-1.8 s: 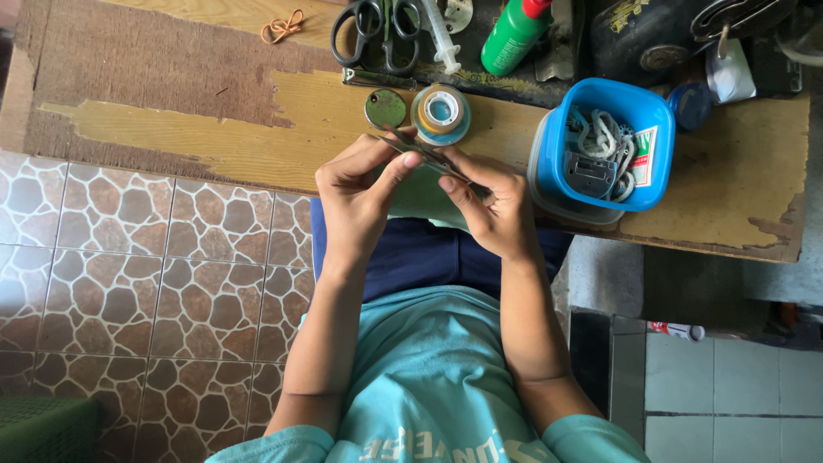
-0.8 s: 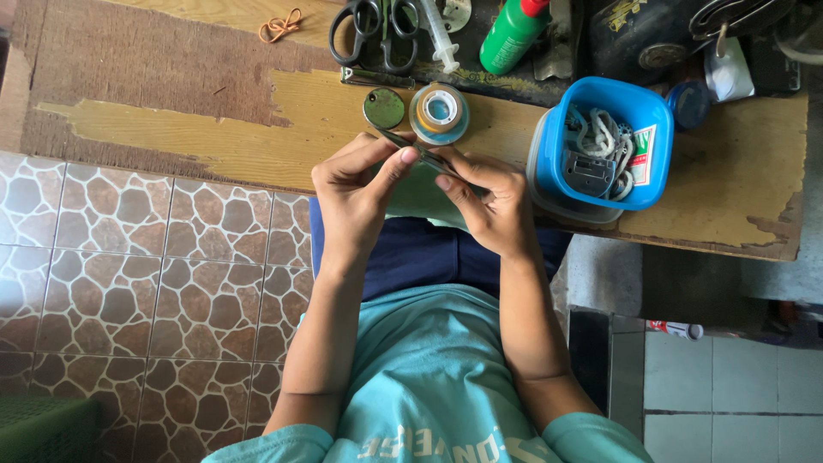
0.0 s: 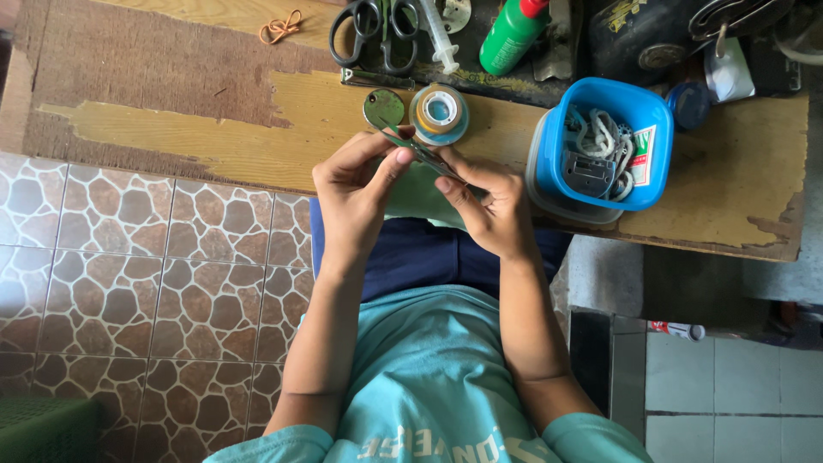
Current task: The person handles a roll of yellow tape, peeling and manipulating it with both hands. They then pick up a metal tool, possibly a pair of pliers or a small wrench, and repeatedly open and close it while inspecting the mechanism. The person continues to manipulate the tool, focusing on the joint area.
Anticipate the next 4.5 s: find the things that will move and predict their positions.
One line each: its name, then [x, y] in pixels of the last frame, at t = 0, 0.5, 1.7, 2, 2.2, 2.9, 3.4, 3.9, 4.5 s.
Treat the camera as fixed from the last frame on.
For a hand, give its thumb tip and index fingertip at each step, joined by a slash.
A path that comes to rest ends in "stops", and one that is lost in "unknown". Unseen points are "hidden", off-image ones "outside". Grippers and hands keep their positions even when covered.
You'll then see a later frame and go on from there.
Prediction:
metal thread snips: [423, 156] [424, 158] [440, 156] [442, 171] [443, 173] [443, 163] stops
left hand: [410, 153]/[407, 132] [405, 152]/[409, 138] [423, 155]/[419, 151] [430, 168]/[427, 161] [435, 173]/[426, 163] [436, 176]/[431, 162] [434, 170]/[427, 170] [435, 169]/[433, 153] [434, 170]/[434, 147]
right hand: [441, 178]/[437, 141] [437, 180]/[437, 144] [453, 173]/[453, 170] [463, 168]/[449, 183] [464, 176]/[449, 176] [460, 173]/[444, 154] [454, 167]/[445, 155] stops

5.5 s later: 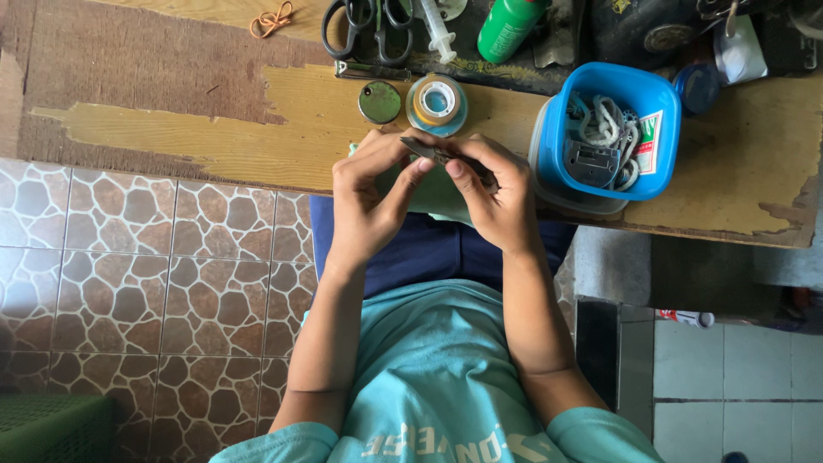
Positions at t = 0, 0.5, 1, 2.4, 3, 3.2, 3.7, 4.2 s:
left hand: [431, 162]/[429, 145] [433, 162]/[431, 143] [431, 163]/[427, 130] [422, 159]/[423, 140] [422, 158]/[422, 132] [422, 160]/[421, 134] [420, 152]/[416, 131] [413, 140]/[414, 122]

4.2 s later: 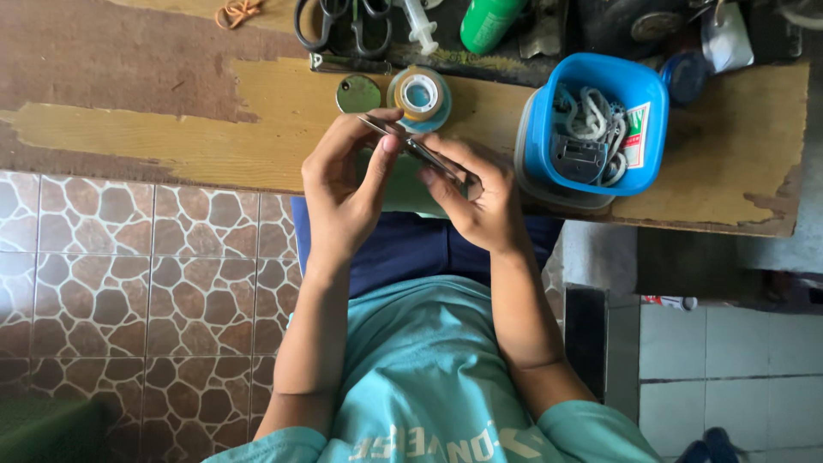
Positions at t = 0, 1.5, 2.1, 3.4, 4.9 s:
left hand: [394, 142]/[394, 124] [383, 144]/[369, 128] [383, 145]/[367, 122] [398, 166]/[392, 142] [402, 160]/[403, 148]

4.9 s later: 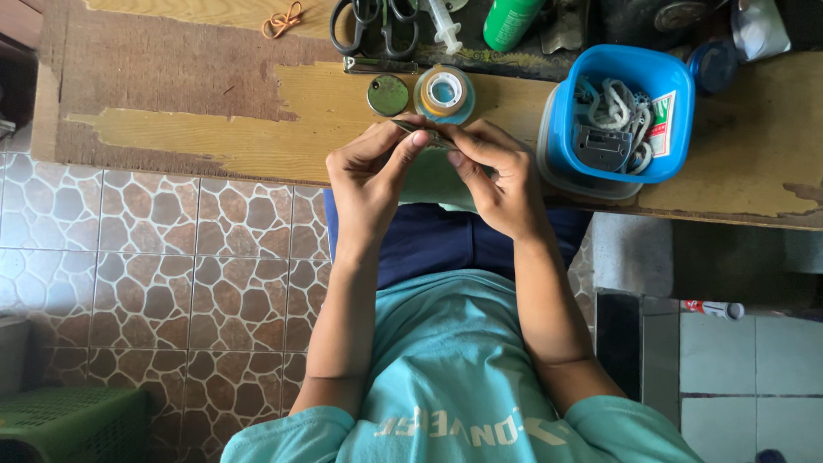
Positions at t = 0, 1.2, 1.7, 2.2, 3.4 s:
metal thread snips: [435, 139] [439, 138] [440, 140] [446, 144] [450, 146]
left hand: [424, 138]/[425, 126] [426, 141]/[425, 125] [426, 142]/[425, 125] [432, 145]/[427, 131] [437, 158]/[430, 128]

